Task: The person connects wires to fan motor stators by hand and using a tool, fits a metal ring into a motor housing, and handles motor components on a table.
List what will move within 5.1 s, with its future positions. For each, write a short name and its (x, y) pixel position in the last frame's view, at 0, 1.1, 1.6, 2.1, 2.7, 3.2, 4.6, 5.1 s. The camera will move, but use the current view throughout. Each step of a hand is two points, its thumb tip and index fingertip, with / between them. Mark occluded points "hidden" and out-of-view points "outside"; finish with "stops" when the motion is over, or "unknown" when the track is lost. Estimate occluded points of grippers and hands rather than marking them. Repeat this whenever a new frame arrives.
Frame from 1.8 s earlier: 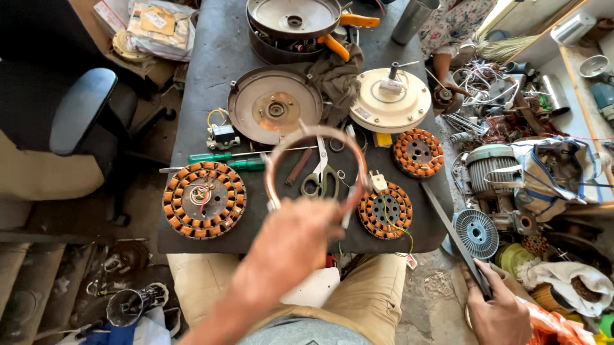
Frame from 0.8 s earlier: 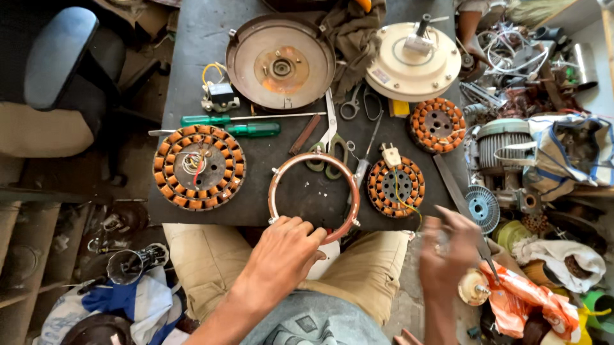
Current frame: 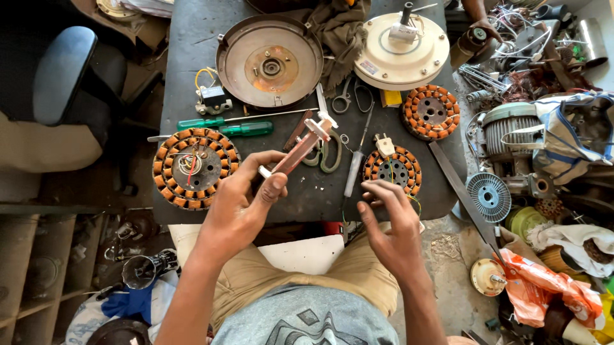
copper-coloured metal ring with lugs: (297, 153) (323, 185) (326, 192) (324, 196) (320, 208) (304, 206) (298, 203) (307, 204)
left hand: (286, 178)/(283, 159) (335, 240)/(292, 179) (297, 235)/(268, 178) (288, 235)/(269, 182) (267, 223)/(279, 202) (253, 218)/(288, 225) (279, 251)/(262, 246) (285, 249)/(248, 243)
right hand: (361, 204)/(365, 183) (360, 201)/(377, 180) (365, 205)/(383, 194) (366, 206)/(382, 203) (373, 198)/(378, 209) (329, 159)/(340, 178) (333, 211)/(346, 190) (361, 213)/(365, 191)

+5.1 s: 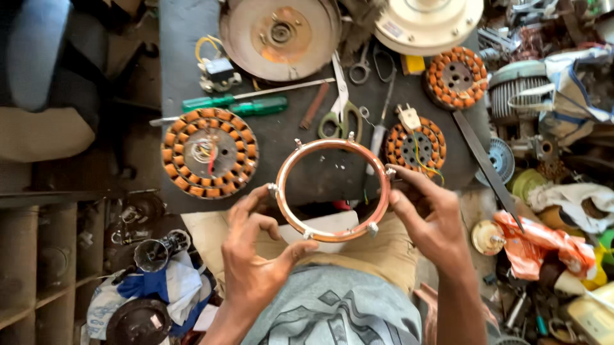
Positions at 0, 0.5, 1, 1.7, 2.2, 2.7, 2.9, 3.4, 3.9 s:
copper-coloured metal ring with lugs: (332, 190) (347, 162) (345, 137) (342, 138) (341, 170) (339, 206) (330, 189) (316, 158) (317, 144)
left hand: (313, 241)/(273, 237) (285, 182)/(292, 175) (289, 171)/(292, 146) (295, 174)/(290, 152) (314, 232)/(268, 171) (320, 262)/(282, 197) (310, 246)/(278, 189) (314, 217)/(281, 177) (316, 200)/(285, 158)
right hand: (390, 196)/(392, 170) (409, 143)/(408, 155) (403, 117)/(395, 131) (400, 119)/(391, 131) (406, 157)/(397, 151) (393, 201)/(389, 189) (386, 187)/(381, 174) (367, 151)/(369, 129) (377, 119)/(372, 104)

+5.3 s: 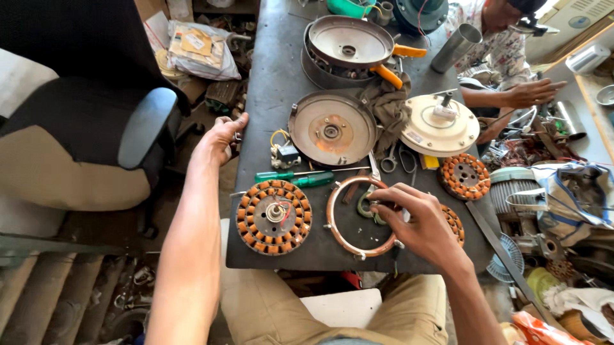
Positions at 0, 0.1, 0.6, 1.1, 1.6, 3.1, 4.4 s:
blue-edged drawer with metal handle: (241, 120) (242, 110) (229, 106) (229, 106) (224, 123) hidden hidden
left hand: (247, 114)/(238, 120) (248, 115)/(232, 119) (269, 155)/(271, 147) (251, 151)/(248, 148) (210, 140)/(206, 128) (148, 261)/(176, 244) (349, 227)/(343, 206)
right hand: (373, 210)/(371, 194) (371, 209)/(368, 194) (301, 171)/(317, 154) (305, 183)/(313, 164) (423, 277)/(424, 268) (419, 285)/(422, 276) (396, 235)/(398, 224)

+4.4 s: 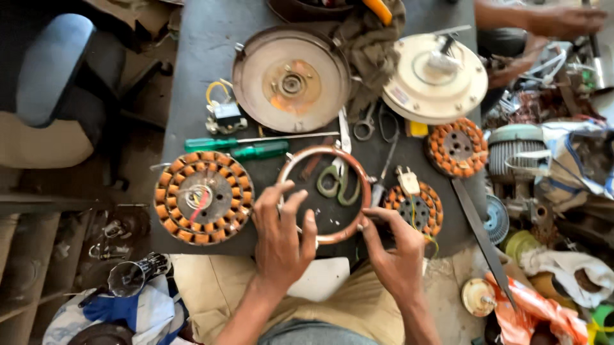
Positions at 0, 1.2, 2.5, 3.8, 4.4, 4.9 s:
copper-coloured metal ring with lugs: (323, 195) (364, 229) (312, 169) (355, 219) (365, 219) (383, 211)
left hand: (309, 212)/(302, 189) (360, 269)/(342, 245) (306, 176)/(296, 150) (336, 280)/(375, 254) (346, 258)/(383, 207) (372, 254)/(406, 188)
right hand: (365, 219)/(369, 207) (413, 222)/(420, 208) (354, 243)/(349, 232) (410, 236)/(398, 223) (404, 212)/(407, 199) (405, 193)/(416, 182)

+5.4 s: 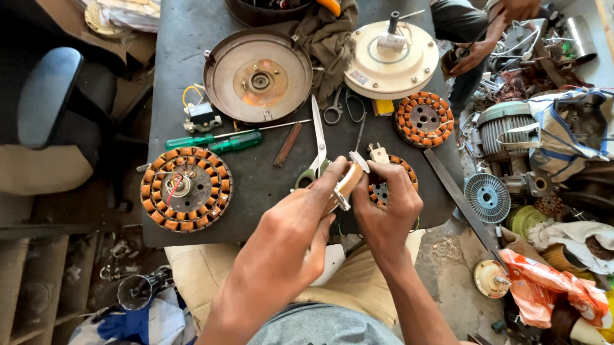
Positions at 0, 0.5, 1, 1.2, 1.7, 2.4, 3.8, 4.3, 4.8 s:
copper-coloured metal ring with lugs: (341, 190) (333, 208) (331, 212) (330, 216) (304, 247) (296, 254) (305, 237) (311, 210) (304, 220)
left hand: (327, 221)/(342, 154) (324, 238)/(329, 213) (327, 247)/(331, 217) (326, 252)/(331, 221) (292, 304)/(299, 276) (268, 304)/(282, 287) (296, 291)/(299, 277) (290, 258)/(295, 239) (264, 271)/(243, 219)
right hand: (362, 172)/(371, 165) (370, 201)/(382, 194) (369, 203)/(380, 196) (370, 206)/(378, 200) (364, 258)/(365, 249) (355, 255)/(348, 256) (347, 212)/(362, 226) (357, 188)/(364, 204) (342, 210)/(356, 196)

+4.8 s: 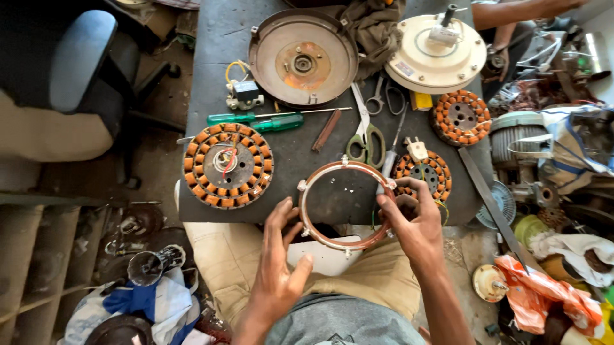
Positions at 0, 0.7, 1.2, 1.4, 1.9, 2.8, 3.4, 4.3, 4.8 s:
copper-coloured metal ring with lugs: (345, 205) (349, 207) (339, 197) (354, 204) (342, 190) (372, 193) (357, 187) (365, 157) (377, 177)
left hand: (307, 252)/(288, 200) (314, 201)/(314, 176) (343, 227)/(339, 191) (347, 233)/(342, 188) (335, 226)/(343, 181) (375, 199)/(386, 173) (353, 194)/(365, 172) (368, 165)/(382, 137) (387, 178)/(404, 152)
right hand: (380, 198)/(393, 186) (379, 192)/(387, 177) (364, 177)/(356, 151) (365, 158)/(354, 139) (348, 129)/(351, 118) (324, 225)/(323, 213) (332, 213)/(326, 204) (373, 220)/(382, 213) (361, 228)/(362, 228)

